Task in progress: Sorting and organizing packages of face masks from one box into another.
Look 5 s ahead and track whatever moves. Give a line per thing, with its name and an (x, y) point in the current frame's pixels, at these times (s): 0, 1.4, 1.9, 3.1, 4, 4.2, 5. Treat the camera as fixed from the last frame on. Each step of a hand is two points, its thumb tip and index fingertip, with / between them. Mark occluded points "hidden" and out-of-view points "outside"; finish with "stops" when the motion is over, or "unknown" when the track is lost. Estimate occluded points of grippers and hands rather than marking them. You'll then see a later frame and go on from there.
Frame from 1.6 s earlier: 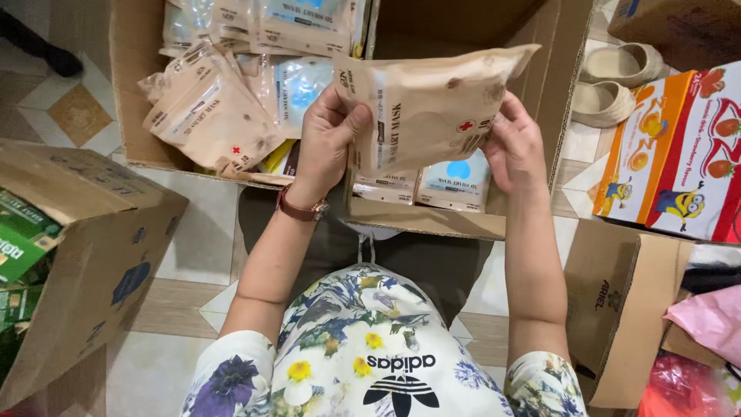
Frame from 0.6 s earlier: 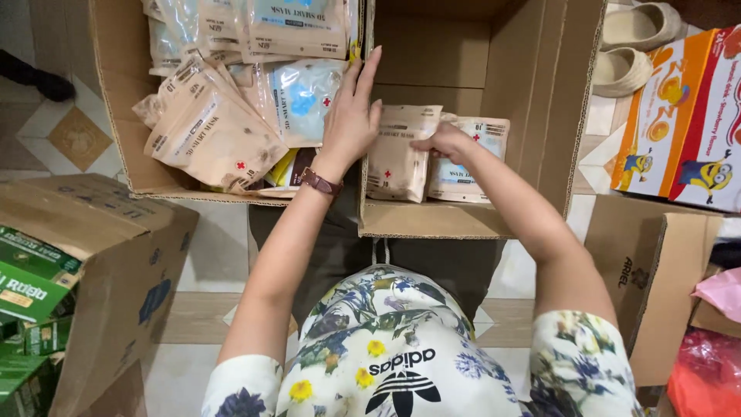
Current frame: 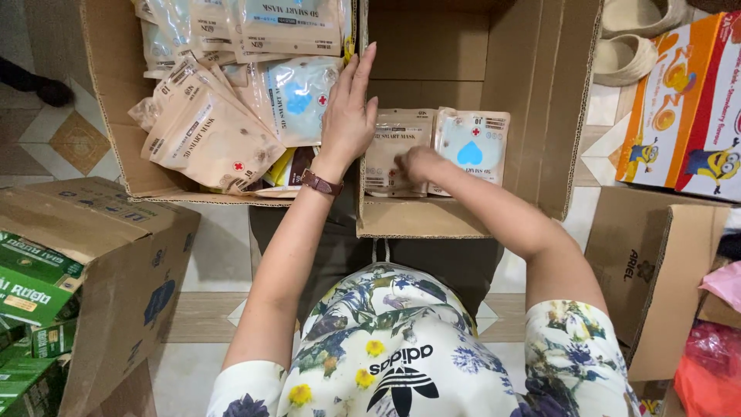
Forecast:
beige face mask pack: (397, 151) (375, 149) stops
blue-heart face mask pack: (298, 100) (296, 91) (255, 40) (490, 39) (449, 131) (449, 138) (452, 158)
left hand: (372, 98)/(369, 47) (301, 114)/(310, 82) (248, 88)/(241, 61) (456, 115)/(422, 75) (431, 129)/(420, 111) (437, 152)/(413, 118) (418, 94)/(416, 60)
right hand: (414, 179)/(406, 167) (483, 74)/(487, 61) (481, 77)/(485, 63) (527, 74)/(523, 47) (530, 82)/(559, 62) (530, 83)/(562, 61) (520, 93)/(552, 60)

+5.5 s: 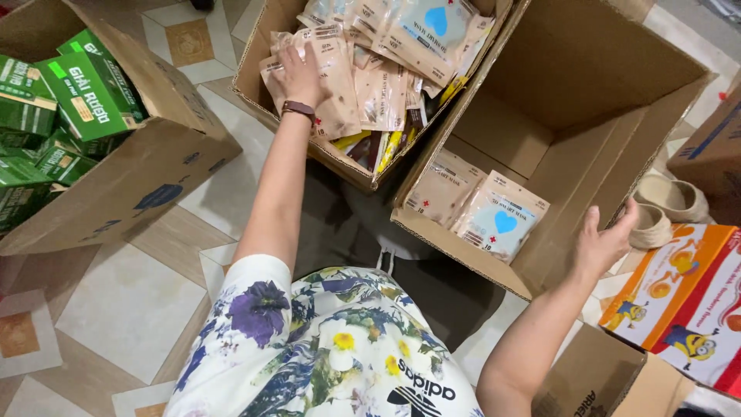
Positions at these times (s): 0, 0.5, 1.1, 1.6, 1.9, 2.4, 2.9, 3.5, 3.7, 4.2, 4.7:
beige face mask pack: (321, 87) (330, 89) (479, 88) (522, 173) (552, 176) (460, 198) (450, 205) (454, 204) stops
blue-heart face mask pack: (428, 30) (428, 30) (428, 30) (428, 30) (428, 30) (428, 30) (428, 30) (428, 30) (428, 30) (447, 43) (440, 48)
left hand: (326, 89)/(305, 41) (329, 89)/(304, 60) (442, 86)/(424, 59) (474, 171)/(467, 150) (461, 178)/(463, 167) (460, 185)/(470, 150) (462, 186)/(470, 152) (462, 186)/(470, 151) (468, 183)/(471, 149) (407, 67)/(396, 44) (409, 71)/(397, 68)
right hand: (595, 209)/(632, 197) (595, 206)/(635, 191) (528, 199)/(545, 173) (553, 201)/(560, 190) (598, 195)/(603, 191) (472, 181)/(473, 176) (477, 198)/(476, 189) (472, 195)/(481, 179) (463, 201)/(466, 184) (535, 192)/(546, 180) (526, 192)/(533, 183)

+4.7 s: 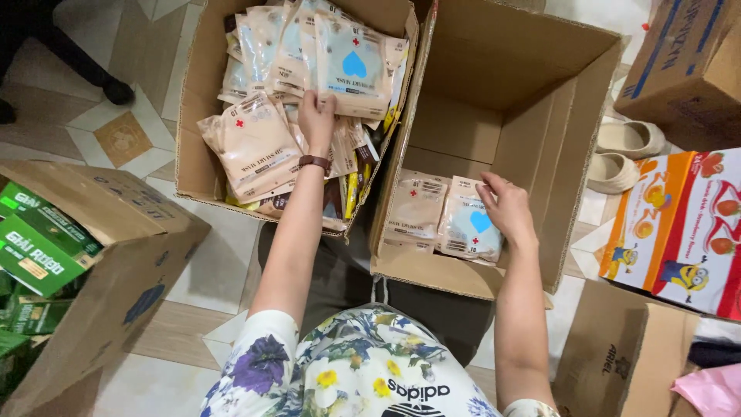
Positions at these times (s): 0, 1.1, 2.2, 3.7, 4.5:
blue-heart face mask pack: (352, 67) (472, 209) (466, 216) stops
blue-heart face mask pack: hidden (327, 77) (327, 77) (318, 61) (477, 166)
left hand: (332, 97)/(319, 97) (438, 216)/(447, 168) (455, 227)/(437, 180) (316, 88)/(300, 78) (451, 192)/(441, 174)
right hand: (479, 185)/(484, 173) (503, 209)/(515, 173) (602, 188)/(611, 179) (535, 173)/(570, 158) (550, 173)/(577, 161)

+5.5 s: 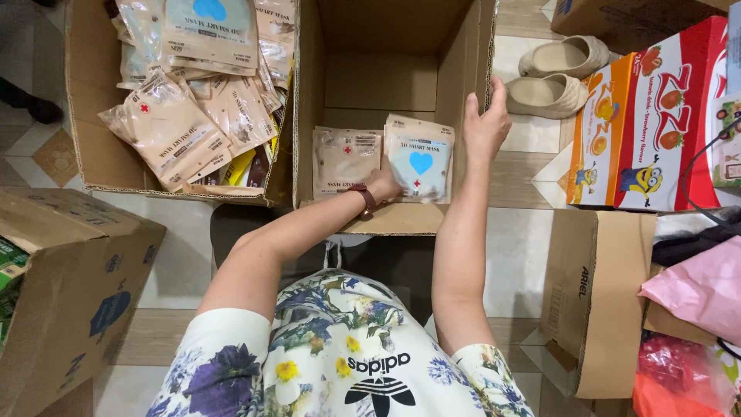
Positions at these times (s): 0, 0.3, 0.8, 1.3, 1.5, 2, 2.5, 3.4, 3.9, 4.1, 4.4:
blue-heart face mask pack: (418, 161) (420, 166) (419, 185) (419, 185) (419, 185) (419, 185) (419, 185) hidden hidden hidden hidden
blue-heart face mask pack: (211, 25) (211, 25) (211, 25) (233, 24) (233, 28) (207, 63) (347, 205) (431, 189) stops
left hand: (406, 182)/(385, 151) (404, 192)/(382, 164) (381, 130)/(380, 103) (235, 53)/(231, 62) (235, 52)/(235, 66) (185, 65)/(181, 42) (344, 188)/(349, 181) (348, 165)/(348, 136) (346, 166)/(352, 146) stops
right hand: (472, 95)/(494, 75) (473, 100)/(496, 79) (470, 110)/(477, 91) (427, 111)/(421, 101) (423, 116)/(419, 105) (426, 121)/(423, 110) (405, 193)/(409, 129) (424, 193)/(434, 184) (415, 197)/(417, 192) (408, 189)/(409, 188) (425, 207)/(392, 177)

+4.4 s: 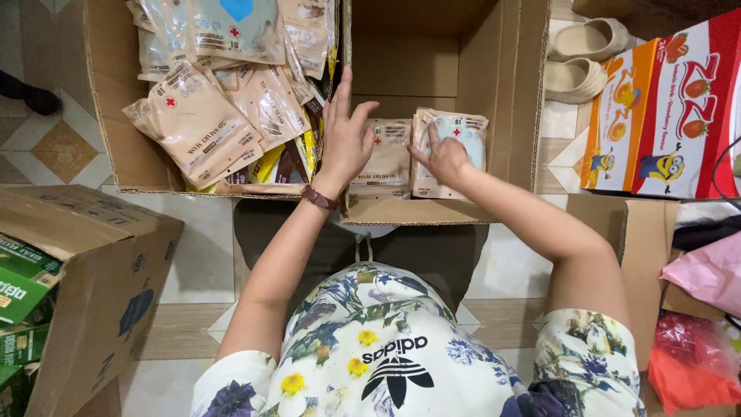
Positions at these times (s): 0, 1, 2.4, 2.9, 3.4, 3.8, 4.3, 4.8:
blue-heart face mask pack: (450, 153) (440, 172) (440, 172) (440, 172) hidden hidden hidden hidden
blue-heart face mask pack: (236, 21) (229, 10) (392, 105) (441, 105) (450, 129) (443, 150) (443, 155) (449, 160)
left hand: (369, 126)/(374, 106) (267, 56)/(249, 48) (355, 117)/(351, 128) (386, 144)/(385, 99) (418, 133)/(408, 86) (425, 166)/(402, 124) (433, 158)/(405, 117) (262, 89)/(251, 68)
right hand: (440, 175)/(407, 144) (399, 166)/(394, 128) (482, 120)/(484, 102) (468, 111)/(491, 88) (524, 117)/(535, 91) (515, 129)/(522, 110) (504, 135)/(509, 116) (397, 158)/(393, 146)

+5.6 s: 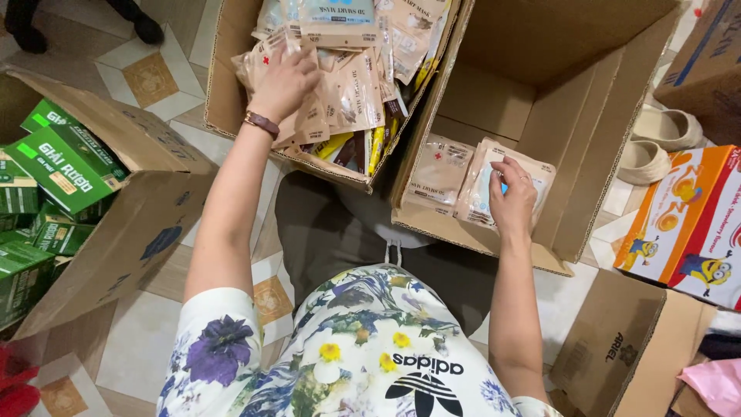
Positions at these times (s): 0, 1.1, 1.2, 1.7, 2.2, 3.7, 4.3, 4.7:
beige face mask pack: (287, 90) (510, 122) (532, 131) (446, 173) (444, 178) stops
beige face mask pack: hidden (285, 100) (285, 100) (285, 100) (285, 100) (290, 99) (296, 94) (358, 79)
left hand: (309, 82)/(313, 79) (440, 131)/(432, 96) (451, 159)/(444, 107) (442, 152)/(456, 112) (443, 154)/(458, 114) (346, 111)/(327, 96) (323, 97)/(317, 95) (317, 80)/(311, 83)
right hand: (493, 174)/(495, 163) (529, 146)/(531, 144) (547, 148)/(549, 144) (463, 171)/(462, 173) (471, 188)/(468, 179) (468, 176)/(469, 165) stops

